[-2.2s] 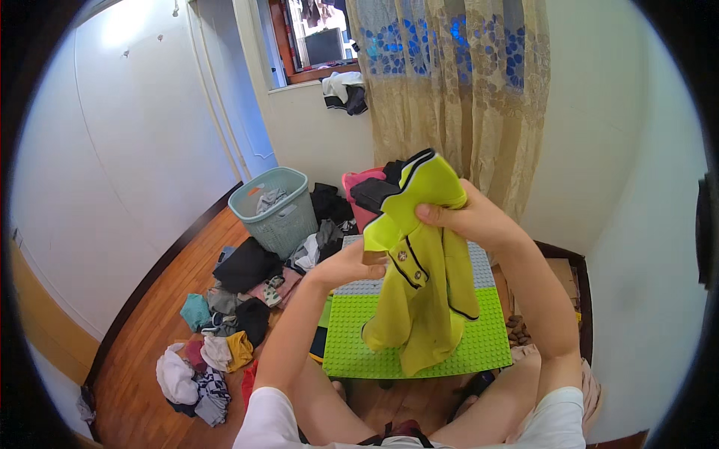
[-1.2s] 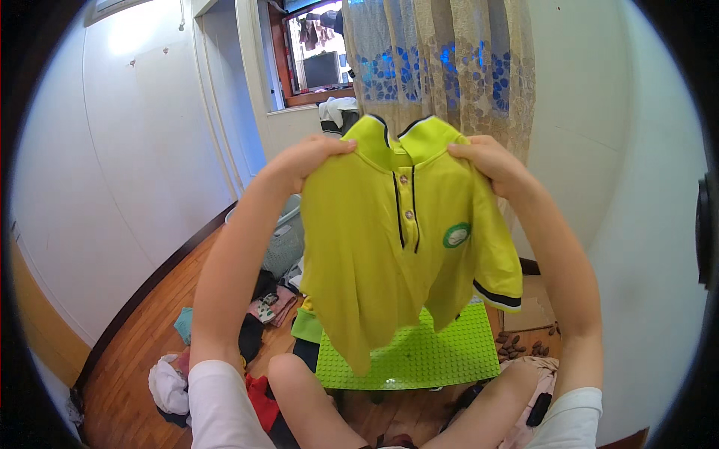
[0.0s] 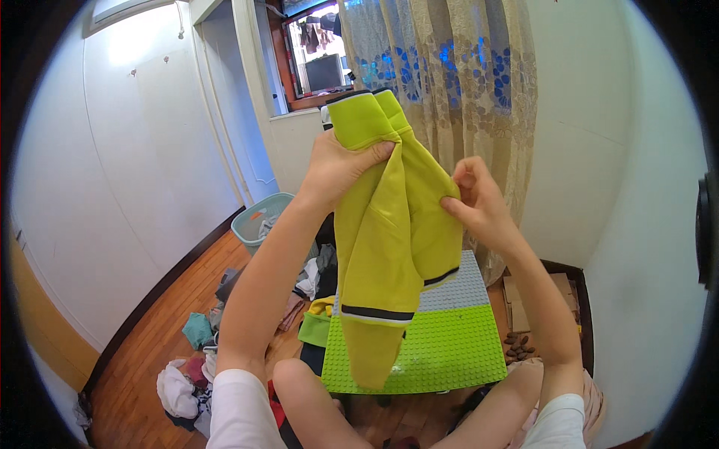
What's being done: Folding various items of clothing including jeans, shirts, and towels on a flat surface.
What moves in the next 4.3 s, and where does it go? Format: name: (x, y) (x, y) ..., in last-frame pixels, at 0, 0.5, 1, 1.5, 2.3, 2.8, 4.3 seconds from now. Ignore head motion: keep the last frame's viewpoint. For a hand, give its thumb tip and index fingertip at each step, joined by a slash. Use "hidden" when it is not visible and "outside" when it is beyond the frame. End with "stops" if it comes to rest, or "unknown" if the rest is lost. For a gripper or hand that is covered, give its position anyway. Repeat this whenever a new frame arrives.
yellow-green polo shirt: (388, 230) (380, 215) (374, 253) (377, 170) (409, 325) (408, 323) (402, 318)
left hand: (393, 144)/(386, 135) (395, 153)/(388, 138) (360, 176)/(356, 161) (335, 138)/(328, 125) (393, 405)/(404, 377) (369, 391)/(381, 379) (374, 383)/(378, 375)
right hand: (446, 204)/(452, 190) (390, 249)/(412, 218) (444, 278)/(444, 271) (464, 171)/(467, 159) (467, 352)/(465, 344) (470, 344)/(467, 337) (470, 332)/(463, 326)

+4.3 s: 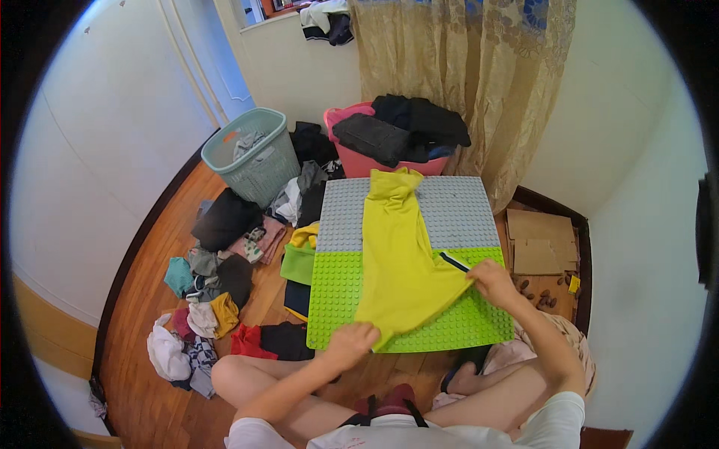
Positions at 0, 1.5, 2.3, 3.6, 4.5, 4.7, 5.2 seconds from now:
yellow-green polo shirt: (402, 260) (398, 258) (398, 255) (402, 277) (401, 279) (399, 280) (395, 280)
left hand: (369, 341)/(374, 331) (418, 296)/(429, 284) (397, 300)/(387, 287) (384, 284)/(377, 281) (418, 307)/(419, 287) stops
right hand: (479, 281)/(473, 274) (408, 362)/(394, 330) (402, 300)/(416, 291) (429, 272)/(430, 270) (381, 234)/(388, 223) (372, 229)/(384, 225) (362, 225)/(374, 223)

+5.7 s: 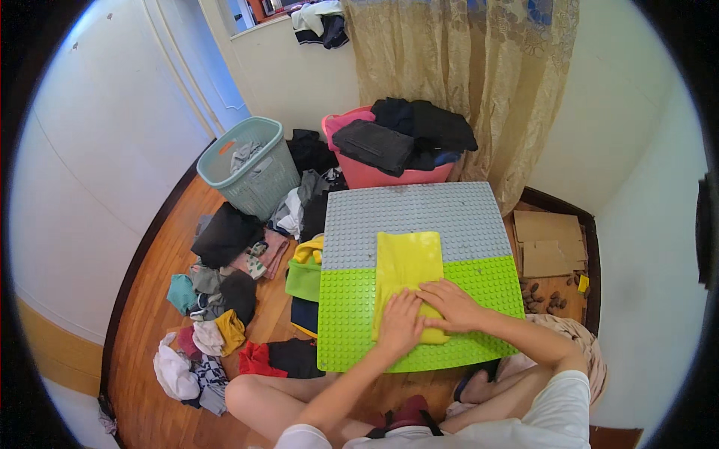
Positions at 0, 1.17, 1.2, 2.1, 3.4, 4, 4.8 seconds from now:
yellow-green polo shirt: (410, 281) (407, 275) (406, 277) (379, 278) (245, 155) stops
pink dotted garment: (270, 254) (270, 254) (270, 254) (270, 254) (270, 254) (272, 253) (266, 298)
green-patterned socks: (255, 262) (255, 262) (255, 262) (255, 262) (255, 262) (262, 261) (291, 322)
left hand: (420, 316)/(419, 295) (386, 288)/(378, 287) (385, 287)/(377, 287) (340, 284)/(355, 283) (267, 299)/(250, 286) (268, 270)/(266, 266) (301, 326)/(296, 321)
right hand: (427, 317)/(424, 291) (432, 265)/(444, 259) (429, 270)/(443, 261) (390, 267)/(382, 268) (389, 296)/(393, 270) (394, 299)/(400, 272) (396, 289)/(397, 264)

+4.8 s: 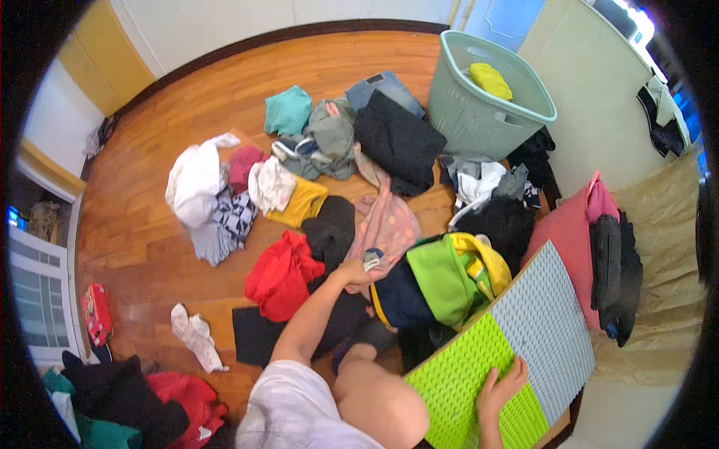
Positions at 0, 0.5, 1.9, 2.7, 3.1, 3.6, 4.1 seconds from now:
red T-shirt: (281, 275) (290, 274) (548, 432) (550, 448) (564, 443) (560, 429) (524, 387)
pink dotted garment: (384, 224) (410, 247) stops
green-patterned socks: (372, 259) (367, 284) hidden hidden hidden hidden hidden
left hand: (378, 276)/(376, 263) (304, 308)/(285, 278) (553, 366)/(544, 365) (574, 387)/(577, 372) (598, 328)/(587, 327) (592, 295)/(578, 292) (498, 367)/(489, 362)
right hand: (497, 373)/(521, 360) (494, 364)/(518, 355) (576, 427)/(578, 419) outside outside outside (557, 429)/(556, 427)

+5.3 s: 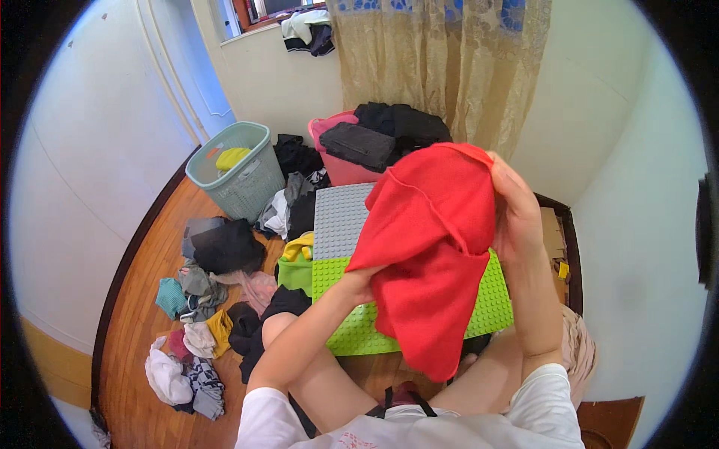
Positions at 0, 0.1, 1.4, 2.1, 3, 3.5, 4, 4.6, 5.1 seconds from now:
red T-shirt: (433, 253) (434, 259) (381, 221) (395, 211) (409, 280) (404, 257) (404, 260) (399, 260) (373, 259)
left hand: (387, 253)/(401, 247) (380, 258)/(393, 251) (234, 170)/(254, 158) (279, 153)/(280, 143) (326, 319)/(335, 314) (365, 236)/(361, 221) (377, 265)/(366, 244) (435, 306)/(426, 279) (441, 318)/(430, 292)
right hand: (497, 165)/(472, 155) (501, 161)/(484, 160) (516, 191)/(507, 196) (513, 143)/(505, 148) (501, 306)/(501, 310) (459, 229)/(469, 217) (462, 252)/(476, 235) (472, 264)/(488, 263) (410, 248)/(417, 245)

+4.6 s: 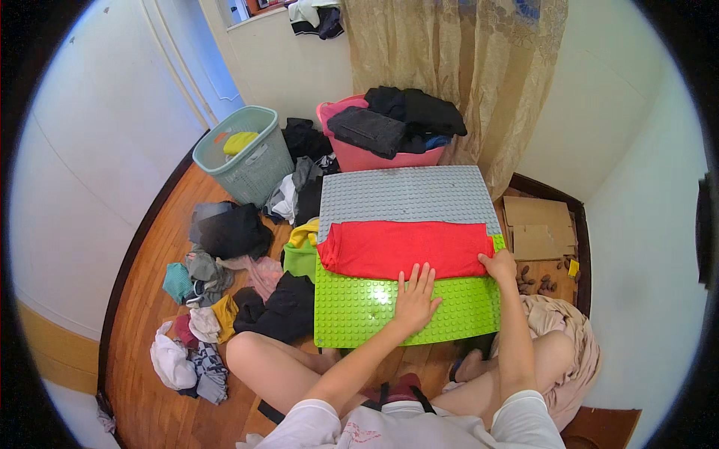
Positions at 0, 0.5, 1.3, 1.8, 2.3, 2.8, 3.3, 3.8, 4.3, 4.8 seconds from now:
red T-shirt: (407, 249) (379, 248) (403, 249) (390, 256) (377, 258) (308, 197) (251, 136) hidden hidden hidden
small black garment: (271, 413) (271, 413) (271, 413) (271, 413) (271, 413) (271, 413) (271, 413) (291, 405) (159, 300) (336, 118)
left hand: (441, 299)/(433, 270) (447, 312)/(436, 284) (435, 288)/(423, 258) (387, 303)/(374, 293) (361, 272)/(362, 268) (276, 194)/(283, 186) (218, 270)/(215, 274) (315, 410)/(312, 415) (180, 294)/(183, 280) (205, 201)/(221, 185)
right hand: (481, 257)/(498, 256) (417, 239)/(425, 236) (443, 241)/(443, 238) (373, 265)/(384, 250) (386, 266)/(384, 265) (387, 293)/(389, 291) (382, 302)/(383, 300) (386, 301)/(385, 298) (381, 292)/(382, 286) (393, 155)/(427, 116)

